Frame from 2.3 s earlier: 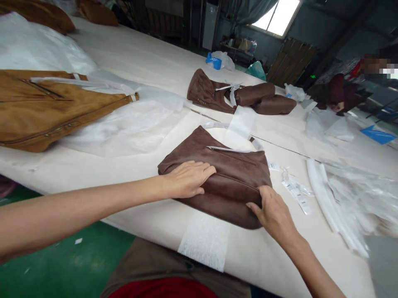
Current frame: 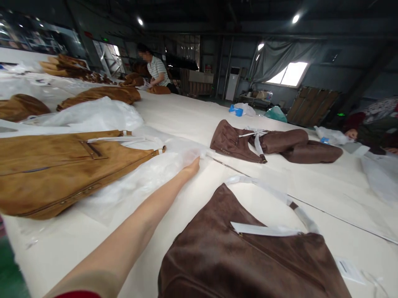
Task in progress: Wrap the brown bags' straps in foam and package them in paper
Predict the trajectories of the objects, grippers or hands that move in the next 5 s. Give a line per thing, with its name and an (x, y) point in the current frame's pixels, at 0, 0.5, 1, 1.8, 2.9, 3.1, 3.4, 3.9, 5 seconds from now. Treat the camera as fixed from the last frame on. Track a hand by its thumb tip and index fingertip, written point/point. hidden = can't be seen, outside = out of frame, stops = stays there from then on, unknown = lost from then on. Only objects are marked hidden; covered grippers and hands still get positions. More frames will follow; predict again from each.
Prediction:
dark brown suede handbag: (249, 257) (258, 286) hidden hidden outside outside outside outside (257, 269)
long white wrapping sheet: hidden (211, 178) hidden hidden outside outside hidden hidden hidden

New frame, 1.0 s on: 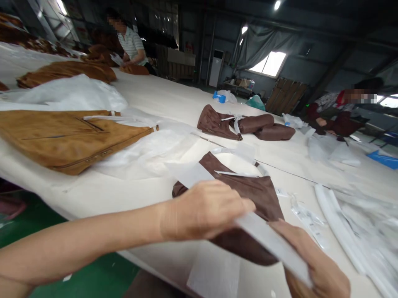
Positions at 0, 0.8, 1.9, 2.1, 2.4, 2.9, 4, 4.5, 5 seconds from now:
dark brown suede handbag: (239, 199) (239, 199) (234, 196) (234, 198) (233, 196) (234, 200) (227, 190) stops
long white wrapping sheet: (239, 214) (240, 231) (222, 222) (219, 225) (222, 232) (231, 236) (234, 237) stops
white foam tube: hidden hidden hidden hidden hidden hidden (367, 224) (346, 221) (353, 220)
left hand: (238, 219)/(245, 214) (213, 201)/(211, 200) (211, 199)/(214, 203) (201, 198)/(204, 200) (188, 196)/(195, 201) (182, 202)/(190, 209) unknown

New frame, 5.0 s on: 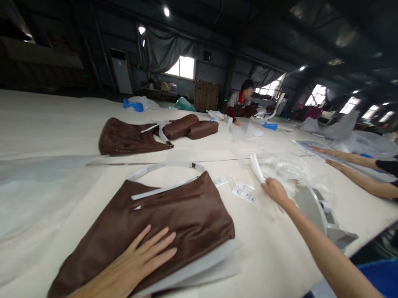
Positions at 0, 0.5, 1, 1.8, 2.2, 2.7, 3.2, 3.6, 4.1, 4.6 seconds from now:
white paper band: (174, 166) (174, 166) (174, 166) (174, 166) (174, 166) (174, 165) (172, 165) (164, 212) (173, 224) (169, 234)
white foam tube: (264, 180) (245, 287) (165, 277) hidden hidden hidden hidden hidden hidden hidden
left hand: (150, 295)/(173, 256) (155, 283)/(179, 250) (156, 269)/(182, 243) outside/(183, 272) outside/(187, 268) unknown
right hand: (263, 177)/(265, 174) (248, 281)/(255, 281) (133, 275)/(131, 281) (193, 285)/(183, 251) (195, 252)/(188, 232) (181, 164)/(184, 168) (172, 159)/(179, 157) (175, 217)/(165, 208) (183, 245)/(165, 241) (196, 291)/(176, 272)

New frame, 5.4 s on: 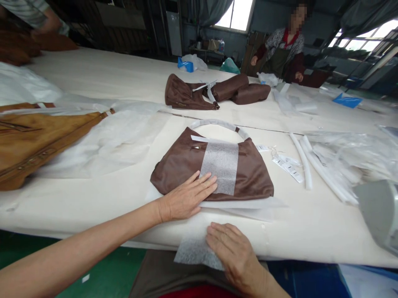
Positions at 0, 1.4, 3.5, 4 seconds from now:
piece of clear tape: hidden hidden (397, 251) (229, 181)
left hand: (196, 204)/(218, 187) (210, 199)/(223, 190) (224, 203)/(233, 188) (225, 211)/(233, 187)
right hand: (221, 251)/(205, 239) (222, 178)/(225, 187) (390, 249)/(390, 260) (235, 184)/(241, 187)

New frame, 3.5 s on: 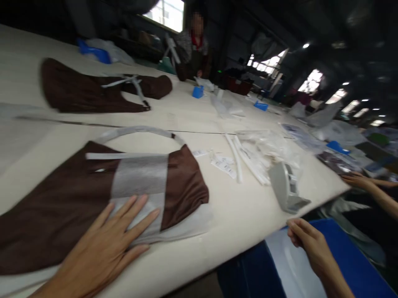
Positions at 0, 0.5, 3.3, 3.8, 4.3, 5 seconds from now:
white paper band: (140, 189) (113, 200) hidden hidden (117, 206) (106, 212)
piece of clear tape: (289, 219) (147, 213) (154, 200) (154, 200) (154, 200) hidden
piece of clear tape: hidden hidden (288, 187) (291, 210) (235, 208) (118, 203)
left hand: (147, 243)/(158, 217) (149, 253)/(158, 216) unknown
right hand: (285, 219)/(287, 226) (156, 214)/(164, 216) (290, 186)/(290, 188) (288, 199)/(288, 206) unknown

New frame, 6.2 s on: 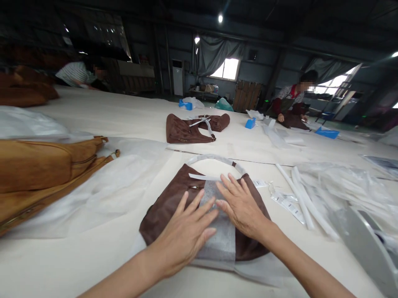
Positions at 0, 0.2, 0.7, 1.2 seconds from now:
long white wrapping sheet: (215, 267) (215, 267) (205, 266) (203, 274)
left hand: (212, 230)/(222, 209) (206, 193)/(209, 182) (179, 185)/(175, 177) (175, 190)/(174, 200)
right hand: (216, 204)/(214, 187) (214, 205)/(216, 187) (256, 193)/(258, 189) (254, 188)/(247, 192)

